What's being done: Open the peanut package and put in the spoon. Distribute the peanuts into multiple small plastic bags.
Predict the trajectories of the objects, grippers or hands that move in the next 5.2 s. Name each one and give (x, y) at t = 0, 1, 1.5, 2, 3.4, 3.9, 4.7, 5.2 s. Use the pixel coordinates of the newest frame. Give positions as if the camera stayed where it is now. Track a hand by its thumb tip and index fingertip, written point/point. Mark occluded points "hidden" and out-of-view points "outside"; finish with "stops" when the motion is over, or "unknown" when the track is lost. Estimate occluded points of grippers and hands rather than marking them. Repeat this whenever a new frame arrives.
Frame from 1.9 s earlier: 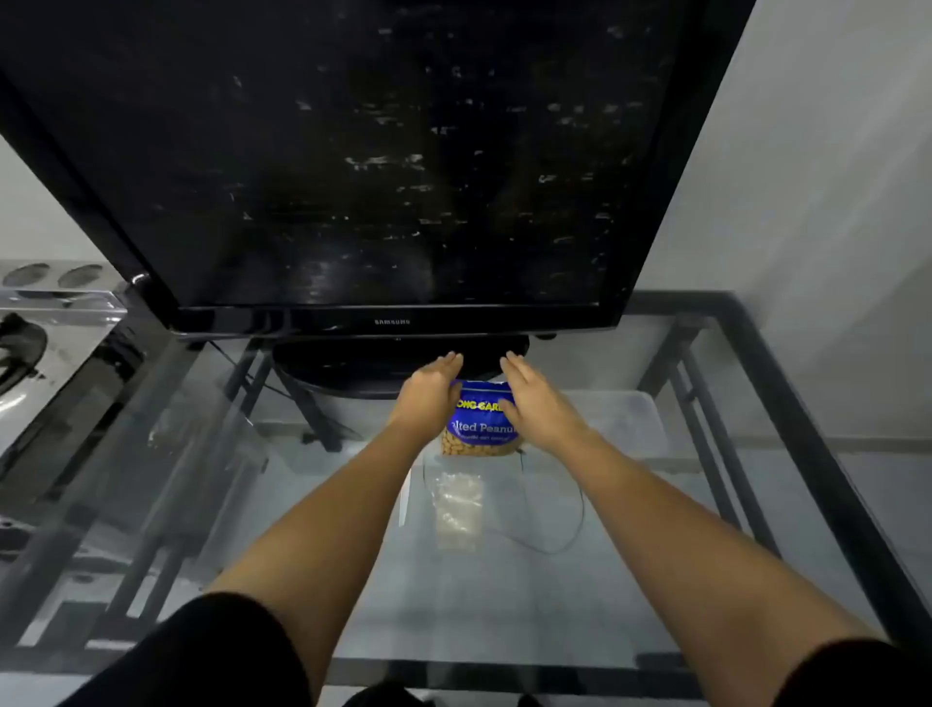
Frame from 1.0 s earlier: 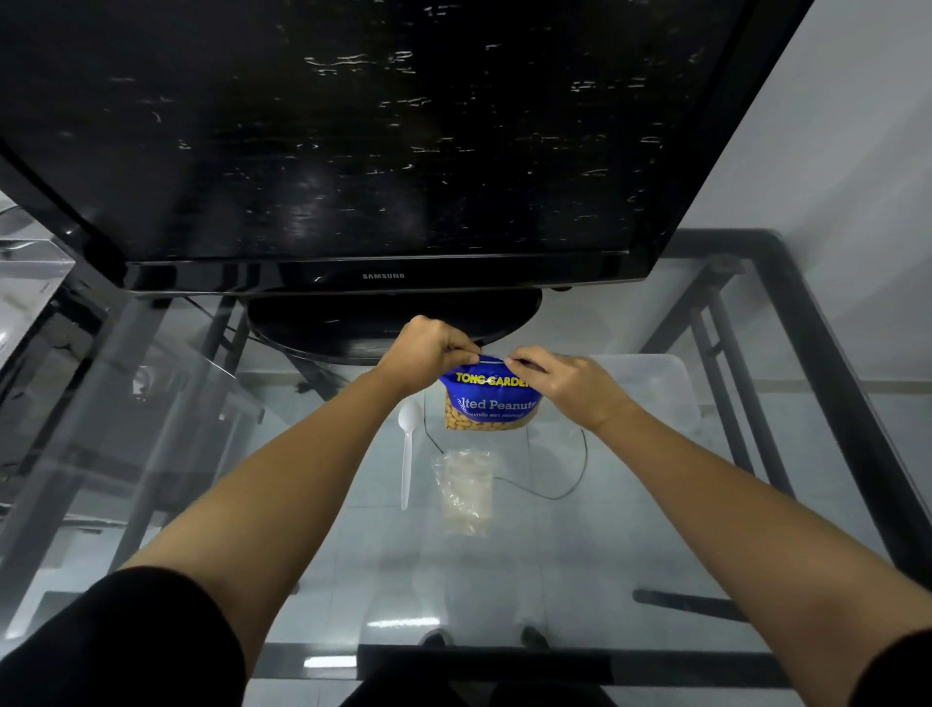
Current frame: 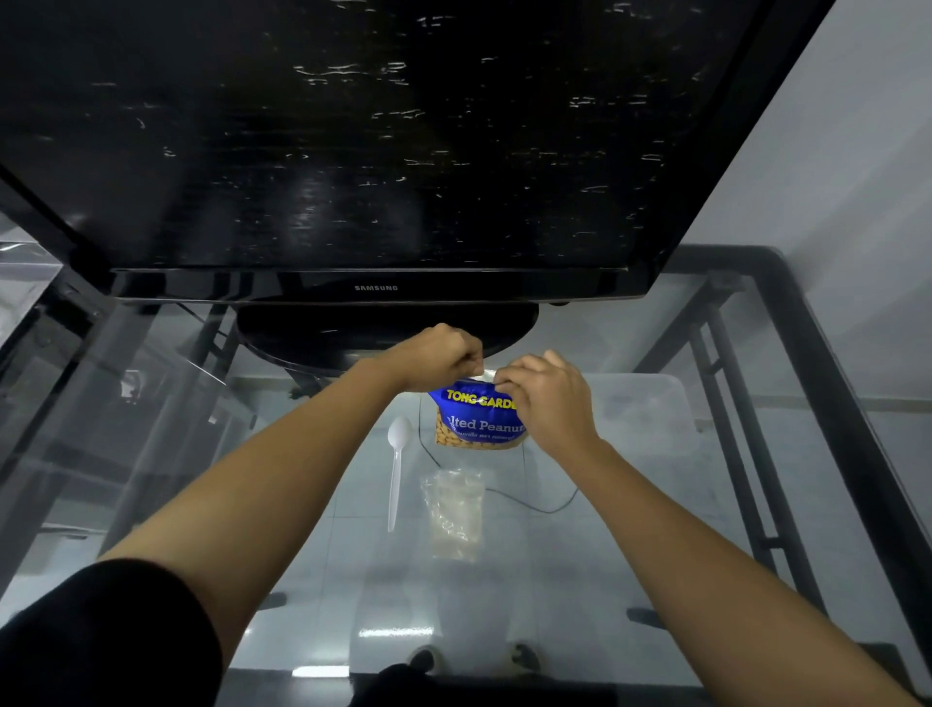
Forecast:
white plastic spoon: (396, 466) (396, 466) (393, 477) (393, 372) (452, 370) stops
small clear plastic bag: (456, 512) (456, 512) (456, 512) (456, 512) (456, 512) (461, 516) (471, 510) (482, 496)
left hand: (478, 368)/(472, 369) (464, 399)/(465, 367) (400, 440)/(380, 438) (379, 409)/(390, 401) (457, 372)/(448, 382) (450, 499)/(449, 488) (428, 490)/(449, 483) (452, 482)/(455, 472)
right hand: (495, 391)/(504, 378) (509, 415)/(522, 368) (508, 407)/(521, 356) (508, 407)/(522, 356) (501, 428)/(515, 370) (497, 539)/(517, 496) (481, 532)/(494, 498) (502, 510)/(524, 443)

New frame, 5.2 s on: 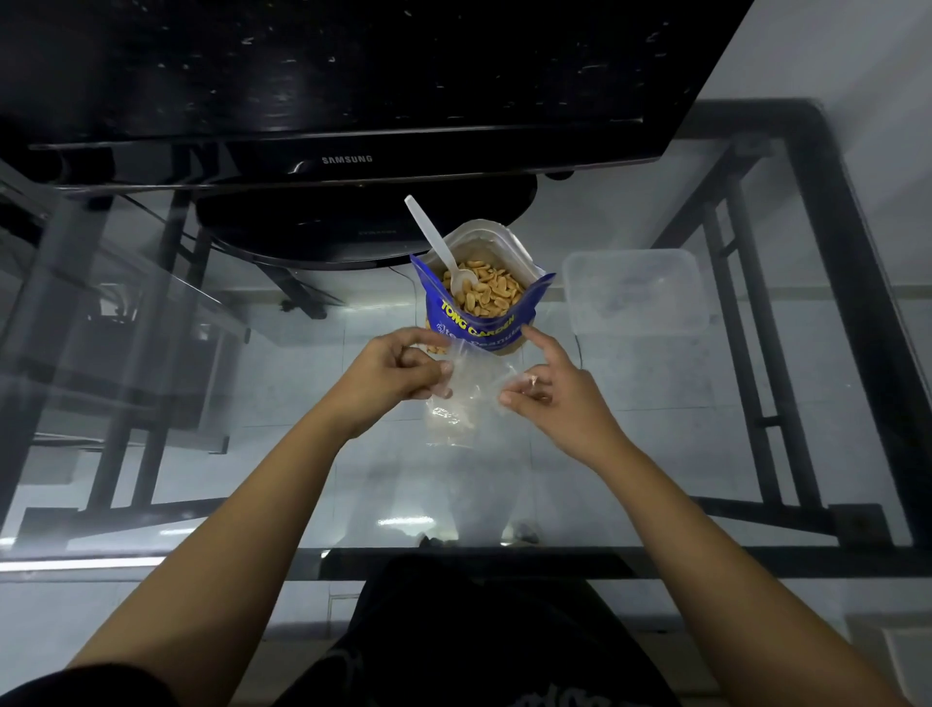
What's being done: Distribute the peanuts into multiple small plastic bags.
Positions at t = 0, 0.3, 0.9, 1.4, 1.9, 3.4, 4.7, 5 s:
white plastic spoon: (440, 245) (440, 245) (440, 245) (441, 248) (438, 267) (448, 243) (426, 243) (433, 209)
small clear plastic bag: (478, 379) (478, 376) (502, 383) (539, 346) (545, 304) (556, 262) (547, 276) (526, 259)
left hand: (446, 366)/(448, 356) (433, 358)/(438, 359) (465, 369)/(475, 367) (425, 221)/(407, 214) (406, 232)/(418, 246) (430, 203)/(436, 221) (365, 204)/(381, 213) (381, 148)/(399, 162)
right hand: (499, 392)/(522, 323) (522, 378)/(541, 323) (472, 405)/(496, 338) (497, 363)/(532, 305) (504, 317)/(533, 275) (523, 272)/(563, 234) (510, 293)/(545, 245) (488, 279)/(522, 232)

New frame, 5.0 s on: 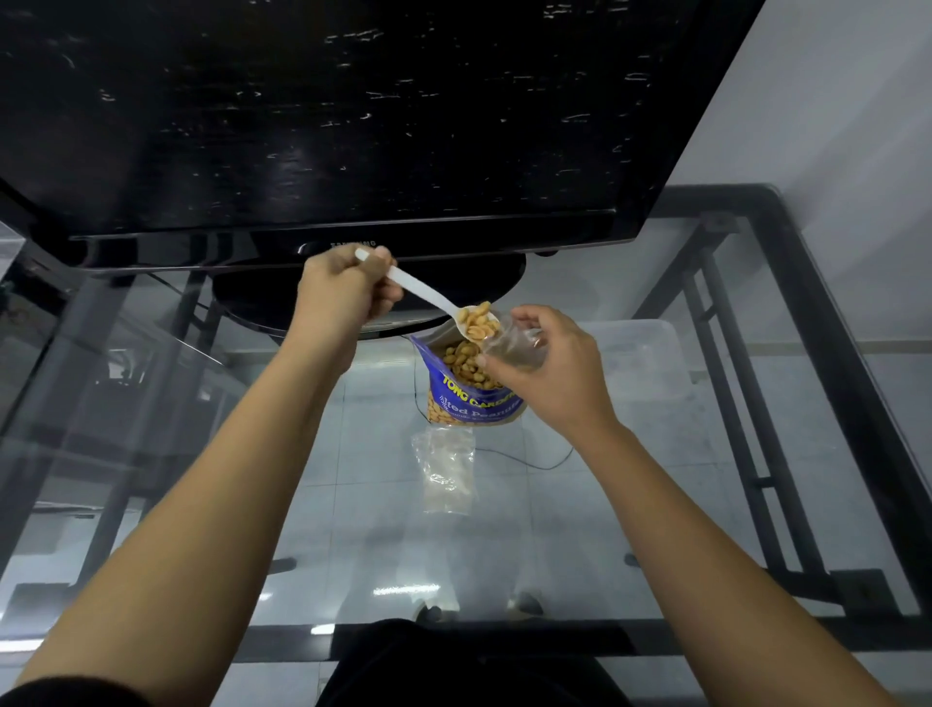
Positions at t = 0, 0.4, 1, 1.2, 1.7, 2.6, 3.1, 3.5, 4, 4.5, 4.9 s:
white plastic spoon: (430, 294) (483, 272) (461, 342) (456, 347) (456, 347) (456, 347) (456, 347) (456, 347) (456, 347) (456, 347) (464, 329)
small clear plastic bag: (513, 343) (506, 343) (540, 386) (556, 434) (539, 479) stops
small clear plastic bag: hidden hidden hidden hidden (453, 468) (469, 465) (495, 462) (516, 450) (510, 435) (515, 421) (541, 388)
left hand: (384, 247)/(399, 259) (480, 219)/(475, 237) (436, 302)/(413, 289) (413, 370)/(403, 363) (438, 458)/(434, 444) (434, 445)/(437, 457) (465, 438)/(479, 436) (473, 441)/(488, 421) (462, 420)/(434, 382) (472, 412)/(451, 373) (445, 309)/(435, 304)
right hand: (479, 357)/(510, 314) (483, 355)/(519, 301) (543, 381)/(551, 356) (556, 432)/(563, 402) (541, 482)/(541, 447) (528, 467)/(522, 456) (510, 475)/(512, 439) (523, 456)/(533, 412) (543, 435)/(560, 365) (478, 444)/(499, 385) (505, 405)/(530, 361)

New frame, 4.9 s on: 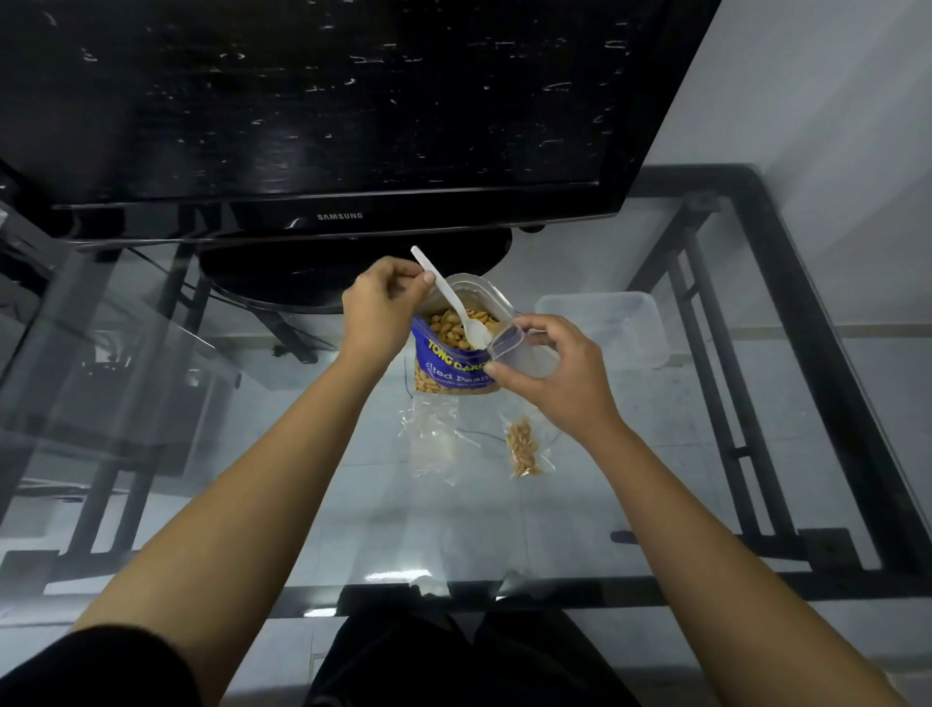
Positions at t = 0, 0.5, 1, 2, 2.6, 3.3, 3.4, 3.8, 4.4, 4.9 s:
white plastic spoon: (450, 296) (439, 263) (447, 321) (399, 279) (470, 230) (446, 303) (447, 304) (447, 318) (424, 304) (426, 249)
small clear plastic bag: (523, 348) (524, 347) (524, 351) (510, 315) (500, 297) (520, 337) (521, 338) (521, 337) (538, 325) (503, 312)
left hand: (430, 273)/(420, 270) (434, 239)/(429, 246) (420, 295)/(431, 304) (345, 262)/(356, 254) (469, 185)/(467, 197) (433, 280)/(437, 288) (430, 275)/(435, 287) (413, 292)/(427, 300) (376, 285)/(391, 283) (396, 206)/(406, 216)
right hand: (487, 364)/(512, 323) (492, 363)/(512, 322) (490, 370)/(511, 326) (480, 337)/(505, 296) (463, 300)/(490, 266) (492, 336)/(510, 311) (495, 337)/(510, 311) (494, 342)/(509, 309) (508, 332)/(531, 295) (468, 327)/(492, 285)

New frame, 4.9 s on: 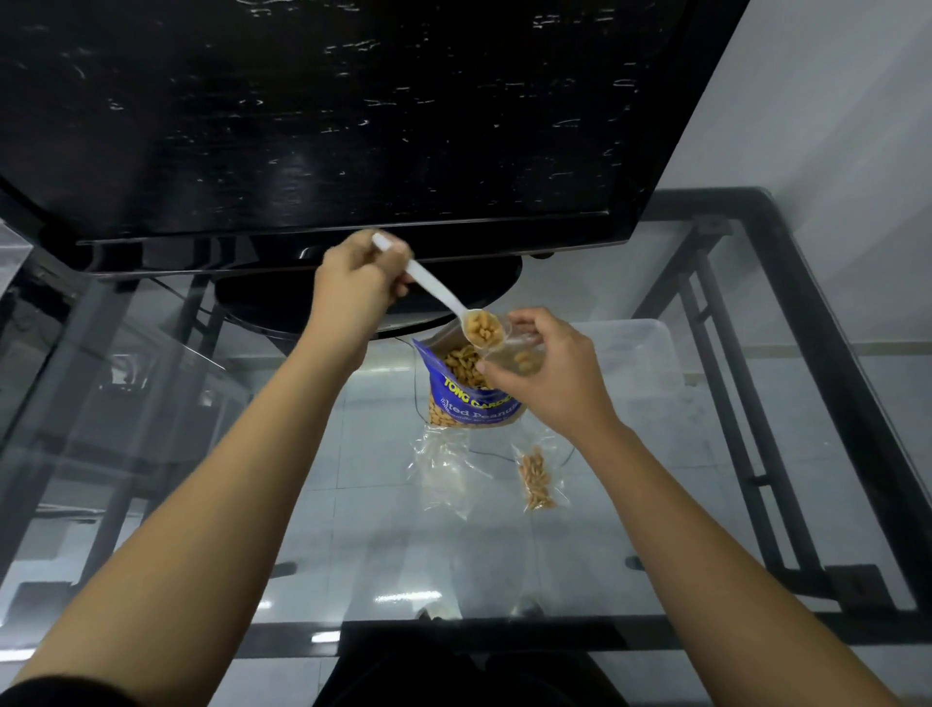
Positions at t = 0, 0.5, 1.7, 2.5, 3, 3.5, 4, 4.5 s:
white plastic spoon: (438, 289) (439, 245) (447, 353) stops
small clear plastic bag: (515, 350) (516, 357) (560, 472) (563, 478) stops
small clear plastic bag: hidden hidden (442, 473) (471, 450) (494, 413) (489, 408) (498, 406) (539, 379)
left hand: (408, 247)/(419, 257) (403, 187)/(411, 207) (420, 467)/(403, 451) (416, 424)/(429, 430) (453, 407)/(466, 410) (440, 392)/(448, 395) (457, 390)/(465, 388) (415, 331)/(393, 343)
right hand: (480, 364)/(504, 320) (517, 354)/(539, 323) (558, 466)/(557, 435) (487, 442)/(511, 400) (519, 417)/(543, 370) (526, 413)/(548, 353) (471, 449)/(496, 349) (499, 395)/(524, 342)

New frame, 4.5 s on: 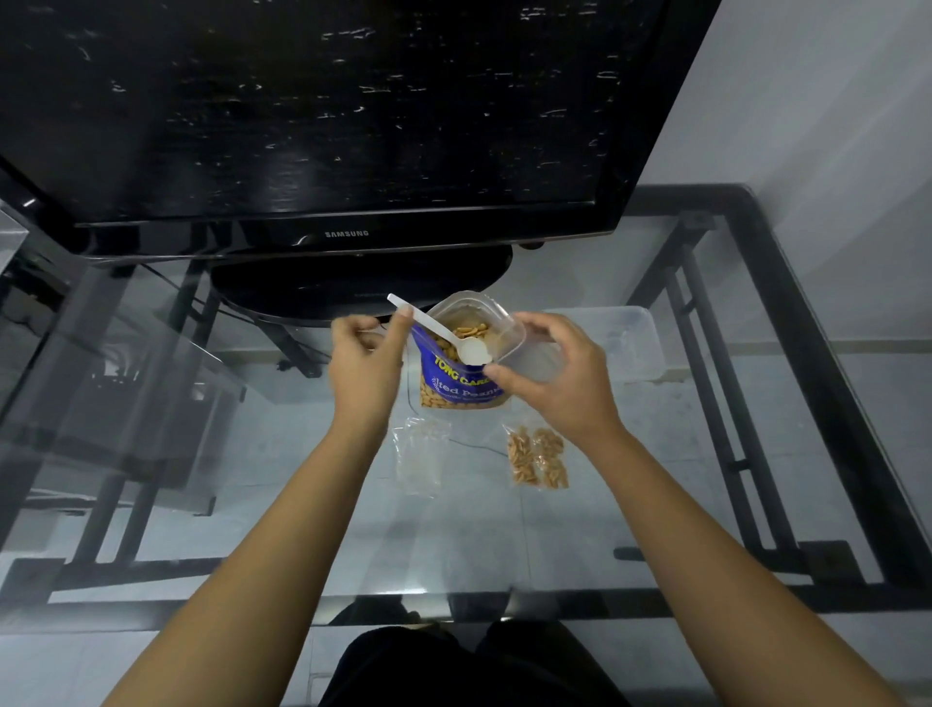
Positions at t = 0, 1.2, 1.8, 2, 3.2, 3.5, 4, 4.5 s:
white plastic spoon: (440, 329) (424, 320) (448, 250) (410, 259) (437, 319) (413, 295) (471, 242) (448, 320)
small clear plastic bag: (524, 351) (533, 344) (497, 317) (524, 326) (544, 338) (516, 327) (497, 331) (530, 375)
left hand: (407, 306)/(386, 319) (377, 297)/(386, 302) (428, 192)/(428, 215) (355, 206)/(369, 223) (389, 294)/(398, 300) (361, 264)/(371, 268) (467, 186)/(467, 203) (427, 288)/(427, 288)
right hand: (486, 366)/(511, 318) (499, 356)/(525, 309) (460, 318)/(487, 284) (500, 310)/(526, 286) (515, 339)/(538, 312) (487, 341)/(516, 304) (489, 319)/(506, 280) (544, 367)/(538, 348)

